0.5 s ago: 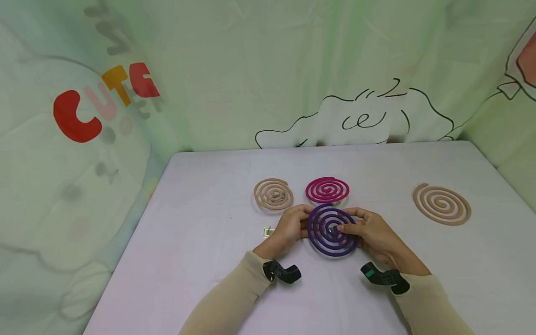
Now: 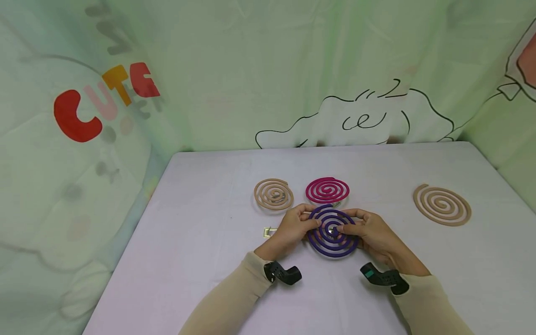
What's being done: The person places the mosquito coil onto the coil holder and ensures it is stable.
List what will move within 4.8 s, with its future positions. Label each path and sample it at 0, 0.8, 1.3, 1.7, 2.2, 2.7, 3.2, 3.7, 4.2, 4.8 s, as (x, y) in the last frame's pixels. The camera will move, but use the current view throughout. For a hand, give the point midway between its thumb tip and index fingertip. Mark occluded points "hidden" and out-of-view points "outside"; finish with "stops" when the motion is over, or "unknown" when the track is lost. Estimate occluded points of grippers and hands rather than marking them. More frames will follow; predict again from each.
small metal coil holder: (271, 232) (271, 232) (271, 232) (271, 232) (271, 232) (271, 232) (271, 232) (271, 232) (273, 233) (283, 233)
left hand: (333, 217) (334, 216) (335, 216) (331, 211) (326, 202) (319, 195) (299, 193) (281, 207) (284, 228) (292, 233)
right hand: (349, 220) (349, 220) (349, 219) (349, 216) (359, 208) (379, 198) (394, 192) (403, 196) (395, 205) (385, 206)

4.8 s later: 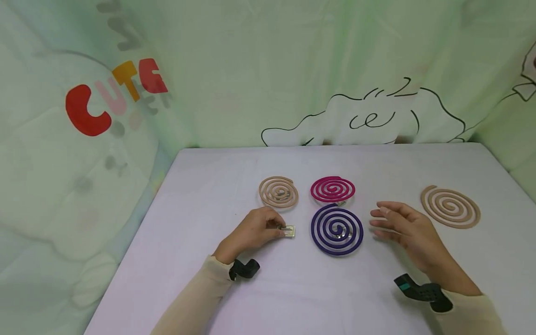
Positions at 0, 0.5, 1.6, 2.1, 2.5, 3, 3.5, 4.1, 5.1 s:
small metal coil holder: (286, 231) (303, 231) (323, 237) (326, 237) (326, 237) (327, 237) (327, 238) (323, 233) (316, 224)
left hand: (296, 231) (311, 231) (335, 236) (336, 237) (336, 236) (335, 235) (334, 235) (330, 230) (324, 222)
right hand: (391, 207) (377, 211) (340, 229) (339, 233) (338, 234) (339, 233) (340, 233) (347, 229) (448, 194)

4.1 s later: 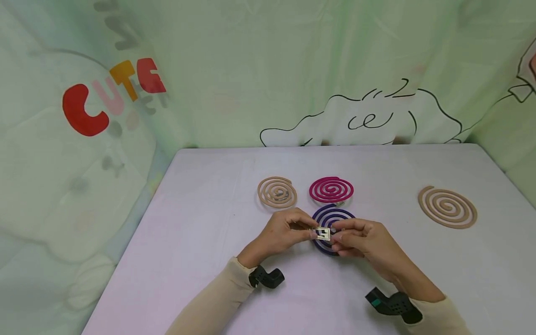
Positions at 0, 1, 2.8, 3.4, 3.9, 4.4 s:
beige mosquito coil: (447, 207) (447, 207) hidden (435, 206) (419, 207) (401, 208)
small metal coil holder: (322, 234) (315, 224) stops
left hand: (329, 231) (322, 223) stops
right hand: (346, 230) (445, 194) unknown

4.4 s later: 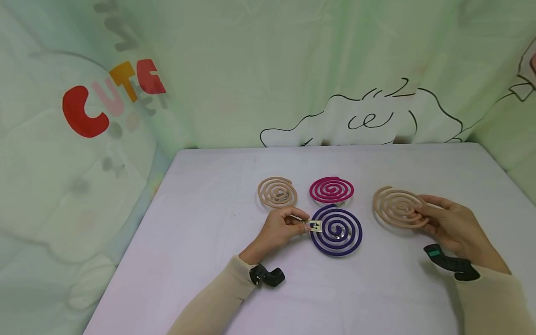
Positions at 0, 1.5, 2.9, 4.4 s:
beige mosquito coil: (401, 207) (342, 214) (319, 222) (316, 221)
right hand: (428, 200) (367, 203) (338, 210) (333, 208)

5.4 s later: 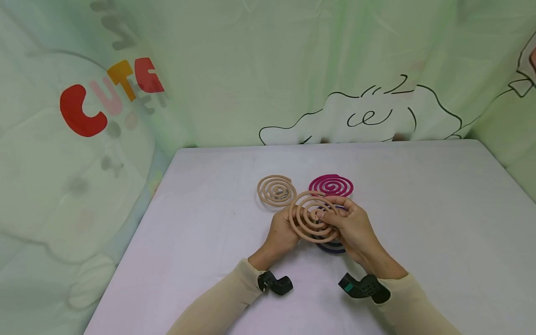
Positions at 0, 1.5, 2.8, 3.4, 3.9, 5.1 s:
beige mosquito coil: (316, 217) (314, 218) (291, 223) (283, 226) (280, 226) (279, 231)
left hand: (326, 219) (325, 219) (292, 216) (287, 220) (285, 219) (282, 220)
right hand: (333, 205) (330, 208) (307, 215) (302, 215) (300, 216) (300, 219)

